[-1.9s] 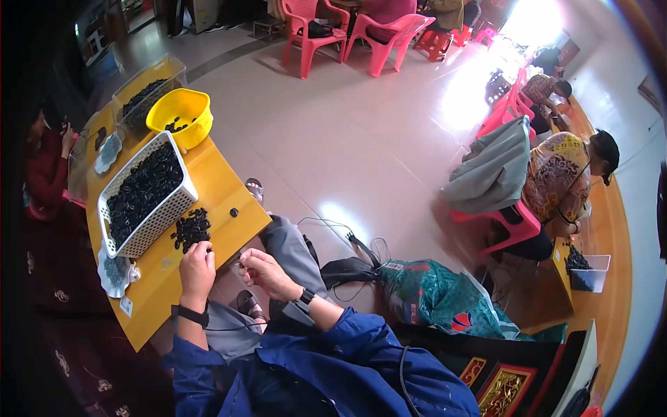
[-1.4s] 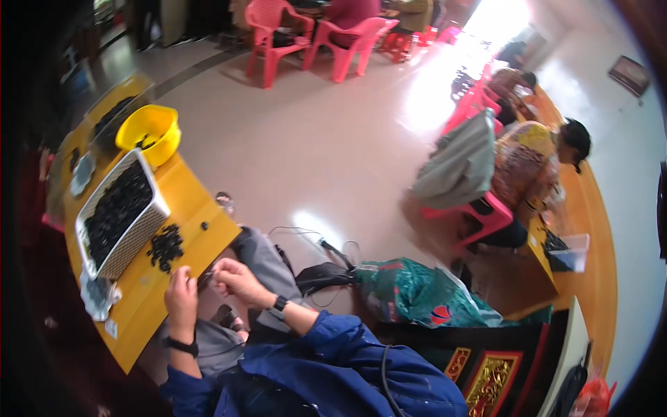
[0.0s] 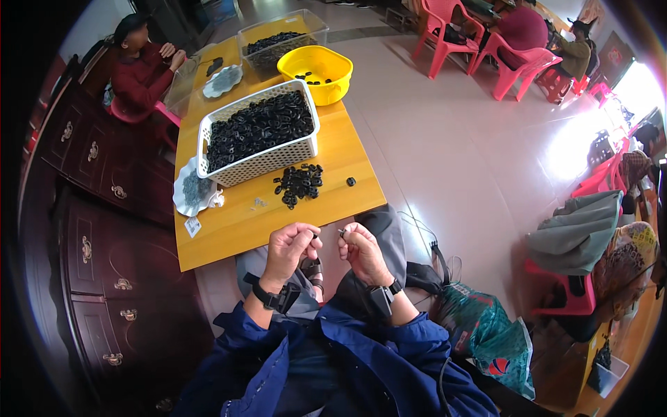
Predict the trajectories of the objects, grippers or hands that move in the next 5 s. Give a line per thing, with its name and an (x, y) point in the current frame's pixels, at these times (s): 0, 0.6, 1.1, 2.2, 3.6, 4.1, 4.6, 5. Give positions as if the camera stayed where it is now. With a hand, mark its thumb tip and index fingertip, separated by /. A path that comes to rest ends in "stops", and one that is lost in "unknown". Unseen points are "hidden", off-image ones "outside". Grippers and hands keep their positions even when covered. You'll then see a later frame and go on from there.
black plastic buckle: (316, 236) hidden hidden (334, 252) (324, 241) stops
left hand: (312, 234)/(318, 232) (310, 237)/(317, 232) (338, 250)/(339, 246) (334, 260)/(335, 247) (324, 249)/(325, 236) (323, 255)/(326, 243) (327, 251)/(329, 235) (325, 249)/(328, 236)
right hand: (347, 232)/(346, 232) (343, 235)/(342, 235) (357, 227)/(353, 228) (348, 232)/(343, 234) (332, 244)/(330, 244) (329, 249)/(327, 250) (331, 242)/(326, 245) (335, 240)/(328, 244)

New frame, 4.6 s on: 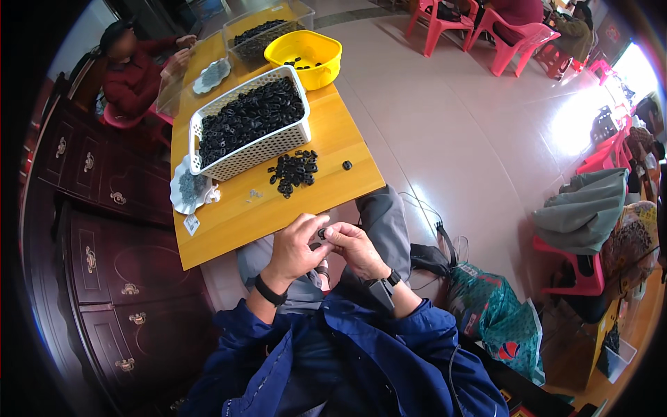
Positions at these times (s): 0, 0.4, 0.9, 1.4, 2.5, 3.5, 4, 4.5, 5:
black plastic buckle: (322, 234) (322, 232) (324, 234) (321, 236) (348, 216) (399, 150) (423, 120) hidden hidden
left hand: (326, 239)/(327, 222) (324, 238)/(325, 224) (324, 236)/(328, 225) (323, 242)/(331, 225) (346, 206)/(346, 190) (383, 212)/(381, 208) (327, 239)/(332, 233) (317, 253)/(319, 248) (196, 223)/(194, 224)
right hand: (330, 230)/(325, 232) (333, 227)/(327, 232) (331, 227)/(324, 232) (328, 234)/(325, 235) (352, 211)/(348, 214) (381, 202)/(370, 200) (434, 104)/(419, 105) (335, 29)/(337, 34) (316, 99)/(316, 99)

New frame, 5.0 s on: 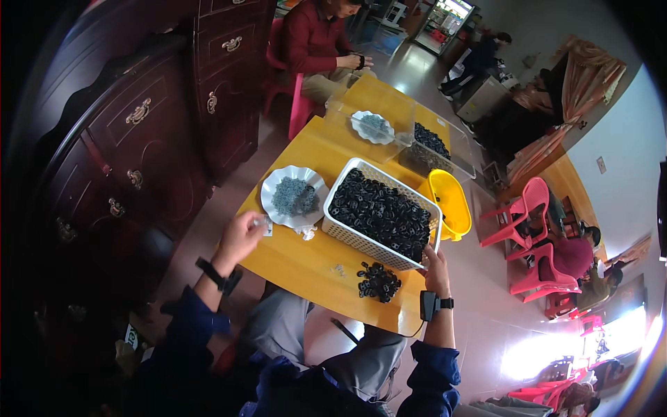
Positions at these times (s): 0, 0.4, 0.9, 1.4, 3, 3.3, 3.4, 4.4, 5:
white perforated basket of black parts: (380, 215) (379, 214) (373, 207) (362, 197) stops
white scalloped dish of clear parts: (294, 196) (294, 196) (276, 216) (272, 227) stops
crumpled white tissue: (307, 231) (307, 231) (307, 231) (307, 231) (280, 348) hidden hidden hidden hidden
left hand: (267, 227)/(262, 224) (268, 199)/(263, 201) (245, 218)/(245, 221) (243, 227)/(242, 229) (255, 317)/(258, 317) (240, 332)/(235, 332) (238, 334)/(234, 333) (261, 363)/(254, 358) (237, 361)/(230, 359)
right hand: (430, 247)/(426, 243) (422, 253)/(421, 246) (413, 245)/(411, 240) (415, 240)/(428, 232) (270, 337)/(277, 329) (280, 346)/(281, 340) (282, 345)/(282, 341) (304, 334)/(303, 332) (307, 345)/(310, 349)

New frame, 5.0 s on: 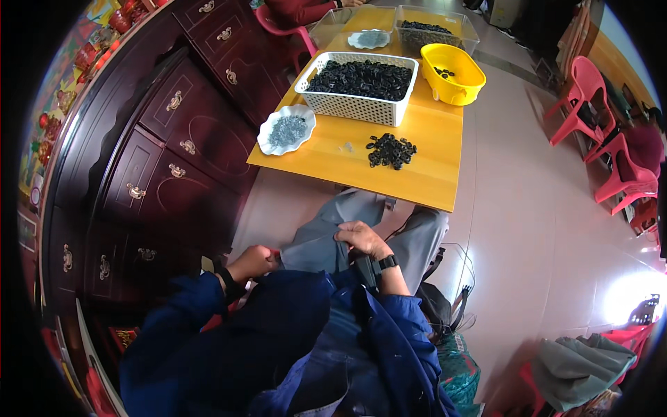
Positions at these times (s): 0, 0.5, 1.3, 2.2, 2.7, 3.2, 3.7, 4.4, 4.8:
left hand: (276, 264)/(271, 265) (261, 279)/(266, 274) (280, 278)/(281, 274) (332, 163)/(333, 156) (345, 152)/(342, 152) (366, 178)/(363, 174) (373, 209)/(369, 203) (380, 204)/(376, 204) (399, 174)/(396, 175)
right hand: (336, 236)/(342, 242) (345, 226)/(347, 236) (394, 179)/(395, 185) (395, 197)/(392, 201) (387, 201)/(384, 204) (379, 187)/(375, 193) (387, 208)/(379, 217) (385, 211)/(382, 214) (399, 210)/(396, 213)

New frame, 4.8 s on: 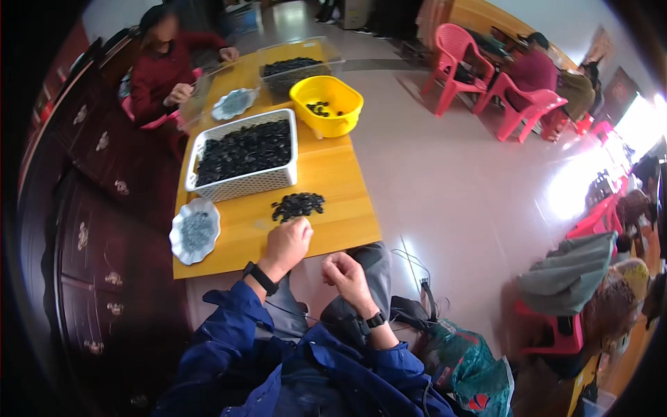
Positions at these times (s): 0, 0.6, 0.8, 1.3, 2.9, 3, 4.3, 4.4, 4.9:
left hand: (307, 228)/(305, 230) (289, 214)/(286, 213) (279, 226)/(277, 222) (276, 225)/(277, 219) (281, 246)/(282, 241) (281, 247)/(282, 243) (304, 266)/(311, 263) (304, 266)/(311, 263) (311, 268)/(311, 264)
right hand: (326, 261)/(324, 265) (315, 260)/(316, 262) (313, 260)/(313, 264) (313, 260)/(314, 264) (323, 260)/(323, 265) (323, 261)/(323, 265) (314, 266)/(311, 267) (312, 265)/(309, 268) (319, 261)/(318, 264)

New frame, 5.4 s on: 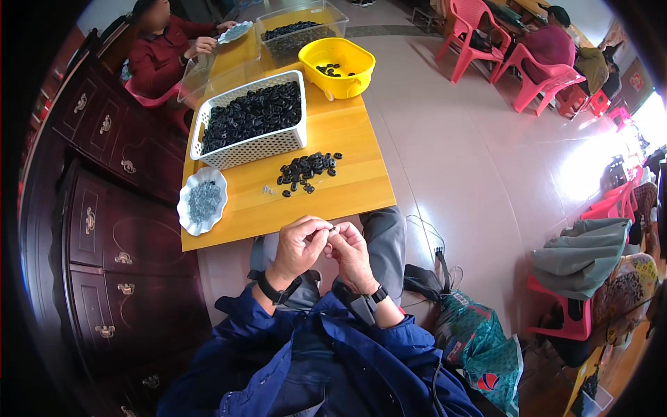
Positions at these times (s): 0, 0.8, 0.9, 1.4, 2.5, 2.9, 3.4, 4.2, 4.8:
left hand: (325, 230)/(328, 228) (327, 236)/(328, 234) (325, 236)/(325, 234) (311, 253)/(313, 252) (330, 238)/(326, 237) (331, 237)/(329, 237) (329, 237)/(328, 239) (329, 238)/(329, 239) (346, 261)/(344, 258)
right hand: (332, 232)/(333, 233) (336, 243)/(330, 235) (332, 245)/(327, 236) (320, 269)/(325, 268) (339, 275)/(339, 268) (346, 276)/(348, 271) (349, 277)/(351, 272) (345, 273)/(349, 264) (361, 254)/(366, 255)

